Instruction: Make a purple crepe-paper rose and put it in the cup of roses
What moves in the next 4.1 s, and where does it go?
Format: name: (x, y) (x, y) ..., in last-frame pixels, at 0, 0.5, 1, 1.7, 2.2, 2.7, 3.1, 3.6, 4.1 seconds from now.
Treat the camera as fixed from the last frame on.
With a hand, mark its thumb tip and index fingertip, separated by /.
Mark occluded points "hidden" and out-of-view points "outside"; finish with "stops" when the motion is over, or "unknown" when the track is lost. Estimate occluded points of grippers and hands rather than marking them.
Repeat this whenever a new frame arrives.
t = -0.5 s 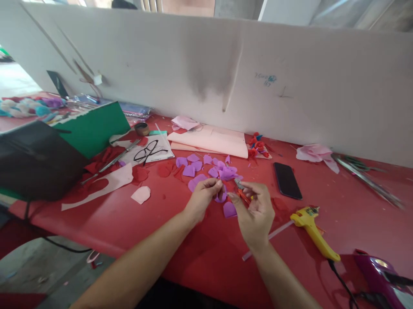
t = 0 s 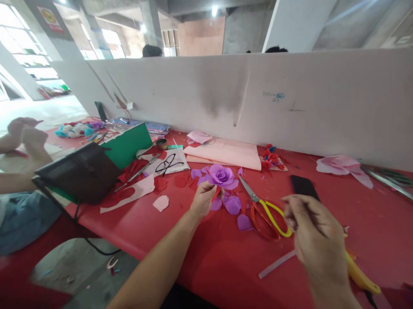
purple crepe-paper rose: (221, 176) (226, 179) (235, 183) (245, 187) (244, 187) (245, 187) (244, 187) (235, 182) (240, 187)
left hand: (220, 186)/(220, 193) (224, 189)/(223, 193) (233, 193)/(231, 201) (241, 196)/(239, 207) (240, 197)/(238, 208) (240, 198)/(238, 208) (238, 195)/(238, 207) (232, 194)/(224, 203) (234, 197)/(231, 200)
right hand: (286, 206)/(280, 202) (295, 239)/(302, 225) (239, 207)/(242, 200) (248, 202)/(246, 200) (245, 200)/(246, 200) (244, 199)/(245, 199) (243, 201)/(245, 199) (256, 209)/(261, 205) (265, 204)/(268, 200)

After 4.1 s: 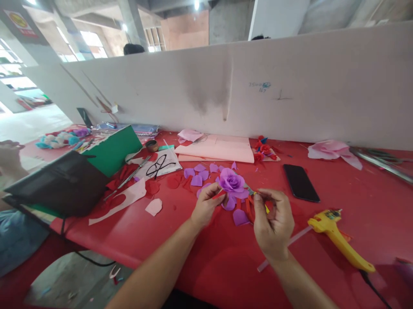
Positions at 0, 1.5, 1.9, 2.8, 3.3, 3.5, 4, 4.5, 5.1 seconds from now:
purple crepe-paper rose: (232, 183) (227, 174) (226, 175) (229, 177) (221, 172) (218, 170) (217, 170) (215, 170) (226, 173)
yellow hot glue gun: (330, 228) (330, 228) (330, 228) (330, 228) (330, 228) (330, 228) (329, 231) (352, 219) (239, 205)
left hand: (226, 194)/(224, 197) (221, 183)/(223, 192) (223, 185)/(225, 191) (225, 189)/(228, 193) (218, 184)/(221, 186) (215, 182)/(218, 184) (213, 181)/(214, 182) (210, 181)/(214, 184) (213, 185)/(217, 186)
right hand: (257, 197)/(260, 193) (245, 195)/(246, 192) (235, 198)/(234, 196) (237, 199)/(236, 195) (242, 210)/(238, 200) (285, 213)/(278, 199) (333, 241)/(337, 231) (324, 213)/(323, 213) (236, 213)/(239, 209)

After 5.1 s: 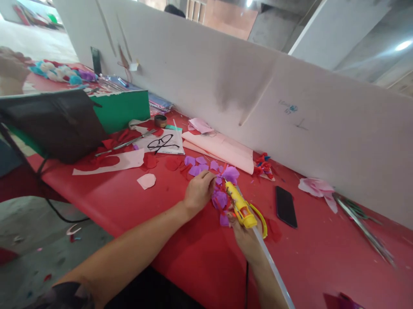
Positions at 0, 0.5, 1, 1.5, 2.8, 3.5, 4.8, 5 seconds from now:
purple crepe-paper rose: (230, 174) (232, 177) (232, 178) (232, 178) (223, 168) (225, 169) (251, 182) (252, 183)
yellow hot glue gun: (241, 207) (239, 205) (238, 205) (238, 205) (284, 235) (304, 252) stops
left hand: (213, 180)/(217, 183) (216, 182)/(218, 183) (216, 182)/(219, 183) (215, 182)/(218, 184) (210, 176)/(214, 179) (213, 176)/(215, 178) (247, 195)/(244, 196) (249, 199)/(246, 199)
right hand: (229, 213)/(231, 211) (227, 210)/(230, 212) (226, 211)/(231, 212) (227, 211)/(231, 213) (277, 239)/(281, 238) (222, 209)/(222, 206) (259, 199)/(260, 198) (259, 199)/(260, 199)

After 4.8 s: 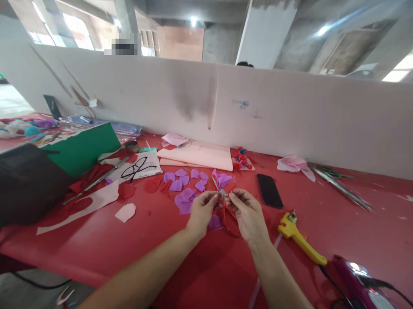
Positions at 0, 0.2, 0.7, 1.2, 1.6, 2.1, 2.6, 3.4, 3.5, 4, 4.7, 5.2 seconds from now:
left hand: (222, 194)/(222, 195) (224, 197)/(224, 198) (226, 199)/(227, 200) (227, 200)/(229, 201) (228, 201)/(230, 202) (228, 200)/(231, 201) (227, 200)/(229, 199) (226, 199)/(226, 200) (224, 197)/(224, 198) (221, 194)/(222, 195) (224, 199)/(226, 200) (228, 201)/(231, 199)
right hand: (231, 195)/(234, 193) (231, 195)/(233, 194) (230, 193)/(232, 195) (229, 193)/(232, 194) (230, 193)/(232, 195) (228, 193)/(234, 196) (228, 195)/(236, 196) (233, 201)/(236, 199) (240, 205)/(236, 206) (239, 192)/(238, 204) (219, 198)/(225, 198) (225, 196)/(225, 201)

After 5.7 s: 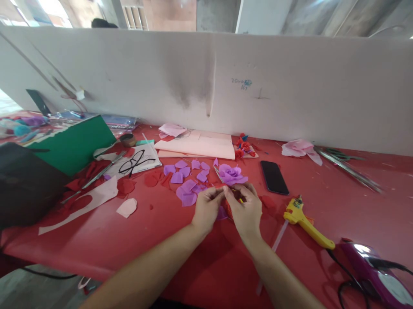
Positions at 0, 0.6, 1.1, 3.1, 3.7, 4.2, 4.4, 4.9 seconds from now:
purple crepe-paper rose: (232, 175) (211, 168) (186, 152) (198, 165) (212, 168) (214, 169) (212, 168) (201, 164)
left hand: (230, 192)/(233, 191) (215, 179)/(215, 181) (193, 166)/(192, 169) (206, 178)/(200, 174) (217, 182)/(211, 184) (219, 183)/(214, 185) (218, 183)/(215, 186) (207, 178)/(204, 178)
right hand: (228, 187)/(229, 191) (235, 184)/(233, 188) (223, 194)/(218, 192) (209, 201)/(204, 200) (231, 185)/(234, 184) (231, 185)/(235, 182) (231, 185)/(233, 182) (206, 217)/(206, 215)

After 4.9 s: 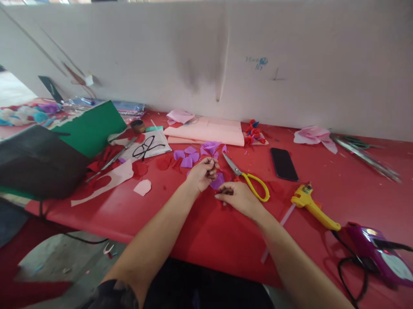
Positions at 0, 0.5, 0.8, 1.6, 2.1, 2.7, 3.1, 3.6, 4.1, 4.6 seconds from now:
purple crepe-paper rose: (211, 149) (214, 150) (215, 150) (214, 147) (214, 147) (221, 149) stops
yellow hot glue gun: (306, 200) (306, 200) (303, 201) (334, 179) (245, 176) stops
left hand: (216, 163)/(214, 162) (216, 163)/(215, 163) (218, 164)/(217, 164) (215, 162)/(216, 164) (219, 161)/(218, 165) (223, 165)/(221, 168) stops
right hand: (215, 198)/(216, 196) (290, 191)/(286, 186) (305, 205)/(307, 193) (315, 183)/(315, 185) (234, 181)/(237, 185) (236, 179)/(240, 185) (235, 180)/(240, 186) stops

